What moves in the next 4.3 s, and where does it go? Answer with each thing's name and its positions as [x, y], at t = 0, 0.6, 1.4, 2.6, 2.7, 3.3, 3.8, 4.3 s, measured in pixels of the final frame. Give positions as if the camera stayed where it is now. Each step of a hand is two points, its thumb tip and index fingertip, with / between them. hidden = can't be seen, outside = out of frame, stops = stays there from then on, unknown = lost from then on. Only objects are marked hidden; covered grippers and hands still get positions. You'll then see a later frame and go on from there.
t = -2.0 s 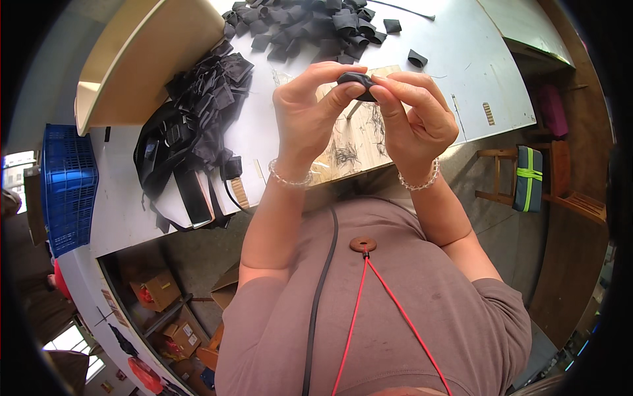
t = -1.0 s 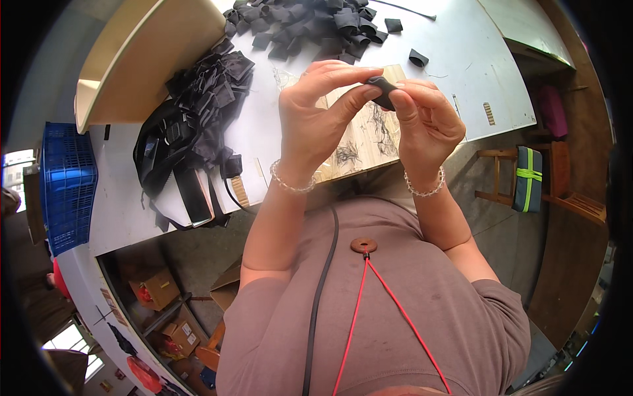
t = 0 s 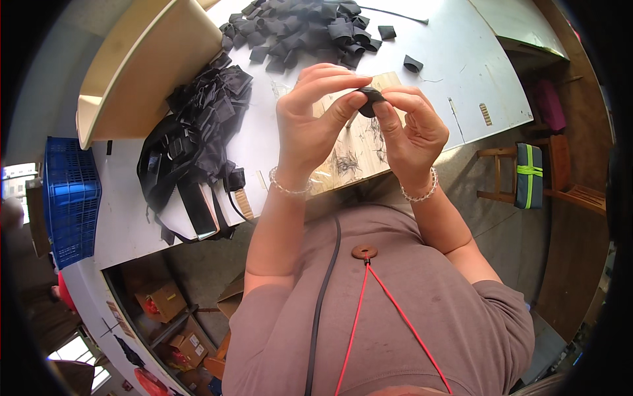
small black fabric piece: [369, 100] [356, 104] [356, 97] [347, 93] [349, 94] [375, 103] [368, 101] [368, 97]
left hand: [368, 96]/[364, 80] [355, 96]/[356, 90] [349, 86]/[347, 80] [345, 95]/[344, 83] [342, 93]/[340, 79] [377, 104]/[375, 84] [368, 103]/[365, 86] [367, 99]/[363, 86]
right hand: [375, 104]/[382, 101] [365, 112]/[371, 110] [362, 104]/[372, 98] [362, 98]/[370, 81] [360, 96]/[366, 79] [386, 109]/[388, 102] [371, 109]/[376, 102] [370, 106]/[373, 100]

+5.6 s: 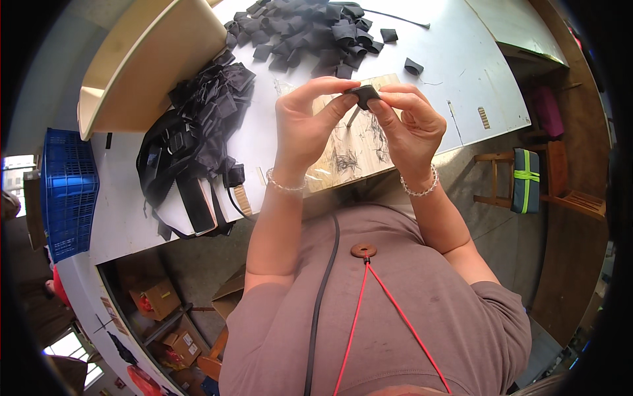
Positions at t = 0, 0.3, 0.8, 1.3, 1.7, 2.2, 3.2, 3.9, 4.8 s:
small black fabric piece: [364, 96] [365, 98] [377, 95] [366, 95] [367, 96] [344, 91] [382, 99] [374, 98] [365, 100]
left hand: [356, 103]/[353, 85] [350, 95]/[352, 81] [374, 98]/[372, 82] [363, 92]/[363, 82] [363, 92]/[364, 79] [316, 88]/[322, 74] [375, 99]/[372, 80] [376, 100]/[371, 84] [363, 92]/[366, 83]
right hand: [369, 106]/[376, 100] [371, 106]/[378, 100] [373, 105]/[379, 99] [368, 105]/[375, 97] [370, 101]/[378, 92] [358, 95]/[366, 83] [396, 102]/[398, 93] [376, 109]/[379, 102] [372, 107]/[378, 101]

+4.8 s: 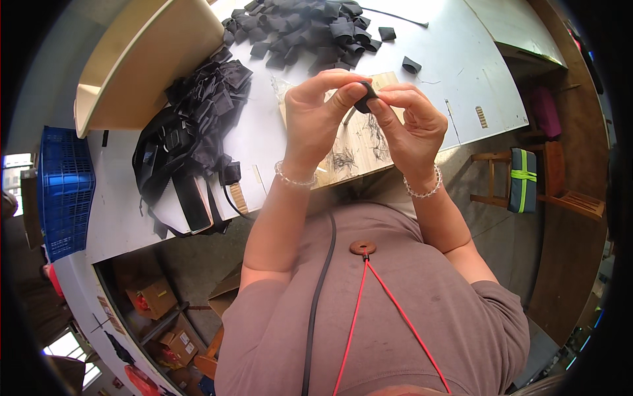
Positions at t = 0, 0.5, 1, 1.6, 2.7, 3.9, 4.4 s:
small black fabric piece: [364, 97] [367, 89] [372, 80] [358, 89] [376, 87] [360, 66] hidden
left hand: [362, 89]/[365, 79] [374, 94]/[373, 81] [366, 85]/[361, 68] [345, 86]/[344, 72] [372, 93]/[360, 74] [343, 63]/[338, 52] [235, 95]/[227, 85]
right hand: [370, 104]/[377, 99] [374, 102]/[377, 96] [381, 86]/[387, 79] [371, 95]/[378, 80] [392, 85]/[387, 71] [375, 60]/[374, 49] [347, 2]/[346, 8]

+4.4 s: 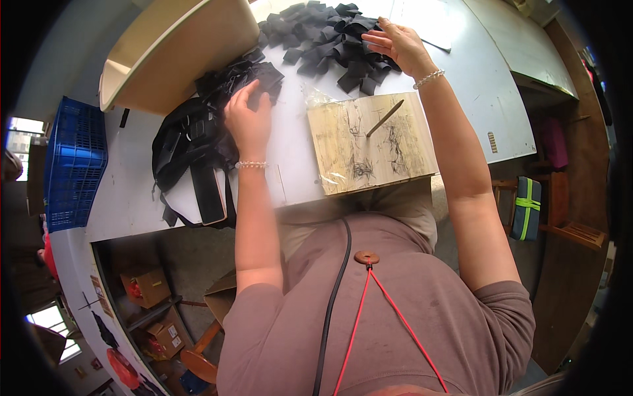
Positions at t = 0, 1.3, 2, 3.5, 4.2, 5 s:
small black fabric piece: hidden [286, 79] [348, 144] [359, 144] [360, 141] [365, 155]
left hand: [264, 96]/[258, 85] [277, 92]/[275, 93] [340, 160]/[338, 150] [368, 154]/[362, 135] [366, 156]/[367, 140] [357, 153]/[360, 141]
right hand: [379, 22]/[376, 27] [381, 193]/[370, 181] [362, 158]/[366, 153] [374, 158]/[376, 154] [375, 155]/[380, 148] [373, 167]/[372, 165]

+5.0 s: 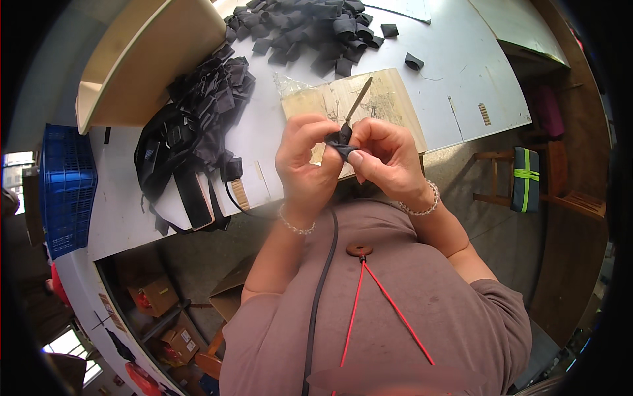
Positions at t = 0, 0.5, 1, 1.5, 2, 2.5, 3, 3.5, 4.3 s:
small black fabric piece: [341, 143] [359, 146] [357, 149] [366, 144] [393, 123] [366, 80] [377, 90] [376, 91] [360, 89]
left hand: [333, 140]/[335, 128] [348, 151]/[357, 151] [352, 144]/[351, 128] [335, 134]/[362, 149] [350, 100]/[375, 116] [330, 83]/[347, 70] [368, 91]/[368, 70] [361, 88]/[363, 76] [332, 75]/[349, 67]
right hand: [350, 154]/[350, 153] [369, 145]/[370, 142] [364, 156]/[370, 149] [378, 123]/[372, 127] [414, 109]/[402, 99] [394, 77]/[383, 65] [389, 85]/[378, 75] [390, 89]/[378, 79] [383, 95]/[372, 85]

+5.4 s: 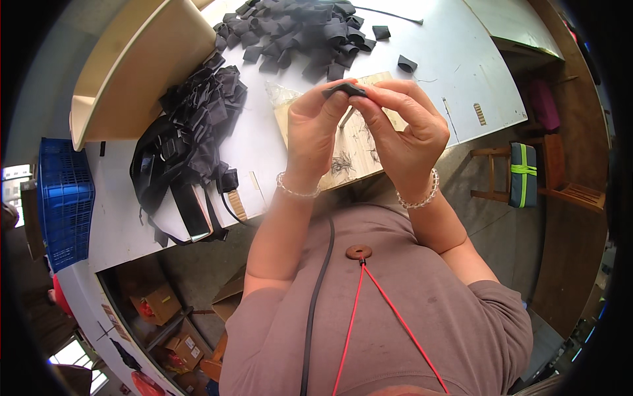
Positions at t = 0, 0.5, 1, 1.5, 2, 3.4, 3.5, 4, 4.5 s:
small black fabric piece: [345, 91] [346, 94] [343, 93] [369, 100] [361, 101] [361, 99] [353, 101] [359, 95] [361, 99]
left hand: [337, 98]/[347, 83] [346, 98]/[350, 82] [348, 98]/[351, 84] [378, 108]/[379, 90] [359, 106]/[356, 88] [357, 93]/[357, 83] [347, 91]/[349, 84] [352, 90]/[354, 82] [352, 101]/[350, 89]
right hand: [357, 101]/[363, 87] [358, 107]/[367, 93] [359, 104]/[370, 91] [377, 109]/[386, 104] [375, 109]/[379, 103] [364, 107]/[369, 102] [358, 108]/[365, 101] [367, 99]/[372, 93] [368, 103]/[373, 98]

